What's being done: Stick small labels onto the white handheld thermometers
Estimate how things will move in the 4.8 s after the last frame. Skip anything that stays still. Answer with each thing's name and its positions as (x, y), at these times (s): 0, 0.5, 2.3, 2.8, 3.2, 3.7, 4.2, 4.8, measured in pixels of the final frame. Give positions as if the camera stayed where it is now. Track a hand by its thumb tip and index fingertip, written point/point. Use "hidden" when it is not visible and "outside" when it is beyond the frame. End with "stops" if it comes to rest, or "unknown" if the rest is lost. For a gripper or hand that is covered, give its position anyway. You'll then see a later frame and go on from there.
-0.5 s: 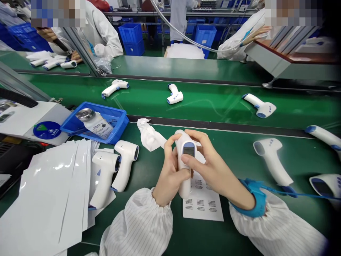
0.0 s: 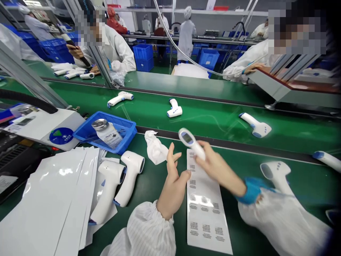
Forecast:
white handheld thermometer: (193, 144) (176, 119) stops
white handheld thermometer: (174, 109) (163, 101) hidden outside outside (218, 222) (225, 214) (214, 205)
left hand: (188, 171)/(175, 145) (181, 166)/(184, 157) unknown
right hand: (196, 155)/(196, 144) (162, 115)/(161, 109) unknown

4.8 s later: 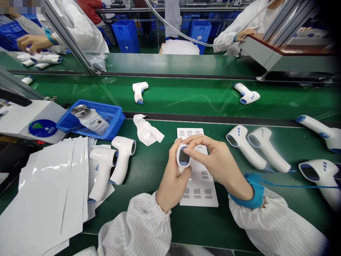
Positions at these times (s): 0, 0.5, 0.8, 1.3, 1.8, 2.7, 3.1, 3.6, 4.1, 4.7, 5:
white handheld thermometer: (183, 159) (183, 159) (184, 159) (184, 160) (184, 163) (181, 164) (175, 160) (175, 162) (172, 160) (192, 77) (188, 78)
white handheld thermometer: (247, 95) (247, 95) (247, 95) (247, 95) (247, 95) (247, 95) (247, 95) (247, 95) (247, 95) (247, 95) (155, 76)
left hand: (189, 165)/(181, 139) (190, 166)/(182, 139) (190, 166)/(182, 139) (192, 166)/(183, 140) (185, 162)/(181, 139) (182, 158)/(179, 139) (177, 152)/(175, 141) (183, 156)/(174, 140) (185, 164)/(170, 138) (173, 150)/(177, 143) (168, 149)/(173, 144)
right hand: (185, 149)/(187, 152) (185, 148)/(188, 151) (186, 148)/(188, 151) (186, 148)/(188, 151) (186, 148)/(188, 152) (179, 158)/(181, 146) (184, 150)/(188, 154) (189, 144)/(194, 139) (192, 139)/(190, 143) (190, 95)/(193, 87) (164, 94)/(165, 89)

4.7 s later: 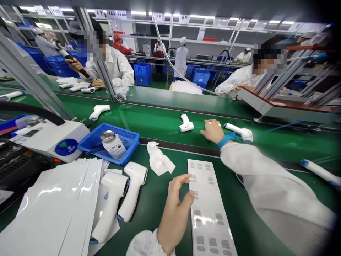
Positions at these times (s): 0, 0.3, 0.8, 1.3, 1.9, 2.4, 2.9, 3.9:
white handheld thermometer: (186, 124) (181, 121) (197, 182) (189, 180) (194, 174) (199, 177) (196, 178) (208, 182)
left hand: (191, 186)/(193, 178) (185, 183)/(188, 178) (194, 188)/(184, 162) (193, 173)/(179, 155) (197, 173)/(186, 155) (202, 177)/(188, 154) (202, 180)/(188, 155) (204, 192)/(193, 158)
right hand: (200, 129)/(202, 123) (176, 125)/(177, 121) (194, 161)/(189, 164) (199, 175)/(194, 174) (193, 173)/(193, 176) (202, 177)/(205, 181) (197, 187)/(200, 191) (204, 169)/(206, 173)

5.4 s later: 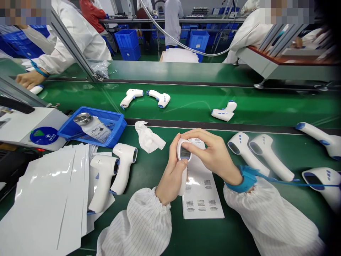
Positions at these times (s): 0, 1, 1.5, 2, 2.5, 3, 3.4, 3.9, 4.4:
white handheld thermometer: (184, 158) (159, 84) stops
white handheld thermometer: (160, 98) (144, 96) (157, 152) (157, 150) (171, 155) (175, 159) (176, 157) (182, 158) (181, 157)
white handheld thermometer: (225, 112) (225, 112) (225, 112) (261, 106) (294, 146) stops
left hand: (186, 155)/(178, 135) (160, 144)/(153, 135) (162, 143)/(165, 131) (170, 140)/(152, 125) (184, 149)/(167, 129) (183, 152)/(172, 136) (184, 153)/(172, 136) (193, 159)/(179, 137) (190, 160)/(176, 136)
right hand: (184, 144)/(182, 141) (140, 96)/(145, 94) (178, 125)/(168, 118) (256, 115)/(261, 111) (252, 149)/(249, 146) (190, 161)/(184, 164) (186, 164)/(185, 167) (185, 149)/(186, 154) (184, 144)/(184, 148)

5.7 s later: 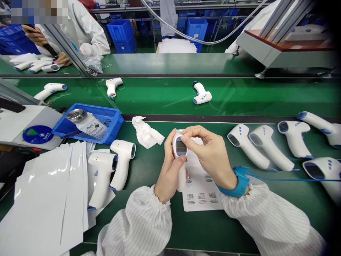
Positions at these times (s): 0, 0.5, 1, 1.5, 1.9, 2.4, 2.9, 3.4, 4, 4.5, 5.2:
white handheld thermometer: (180, 153) (175, 155) (171, 156) (157, 154) (164, 161) (159, 166) (159, 163) hidden (172, 96) (172, 83) (172, 83)
white handheld thermometer: (201, 94) (201, 94) (201, 94) (201, 94) (201, 94) (201, 94) (201, 94) (201, 94) (201, 94) (112, 86) hidden
left hand: (184, 153)/(174, 131) (183, 152)/(174, 131) (179, 147)/(174, 132) (172, 143)/(169, 133) (183, 154)/(175, 133) (185, 168)/(175, 136) (184, 169)/(175, 135) (180, 157)/(174, 135) (169, 148)/(164, 132) (169, 151)/(174, 144) (181, 154)/(166, 128)
right hand: (183, 137)/(184, 141) (182, 136)/(183, 140) (182, 138)/(183, 143) (176, 140)/(182, 143) (177, 138)/(176, 134) (182, 155)/(168, 139) (174, 154)/(168, 138) (177, 143)/(171, 137) (184, 109)/(190, 104) (125, 102)/(125, 97) (169, 127)/(171, 129)

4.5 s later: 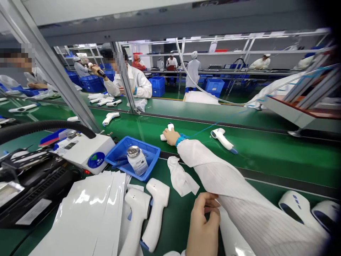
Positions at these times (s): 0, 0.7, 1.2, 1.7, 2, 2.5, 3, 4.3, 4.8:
white handheld thermometer: (168, 132) (224, 202) (219, 213) (217, 210) (217, 209) (218, 207) (230, 212) (236, 221) (236, 219)
left hand: (215, 209)/(219, 200) (234, 220)/(217, 182) (245, 214)/(222, 185) (241, 212)/(221, 185) (240, 212)/(221, 184) (242, 213)/(221, 183) (262, 231)/(231, 186) (271, 248)/(239, 192) (257, 229)/(236, 191)
right hand: (162, 139)/(163, 134) (221, 182)/(218, 182) (252, 209)/(247, 208) (247, 205)/(244, 205) (244, 202)/(242, 203) (276, 254)/outside (260, 224)/(263, 230) (262, 215)/(263, 219) (262, 215)/(263, 219)

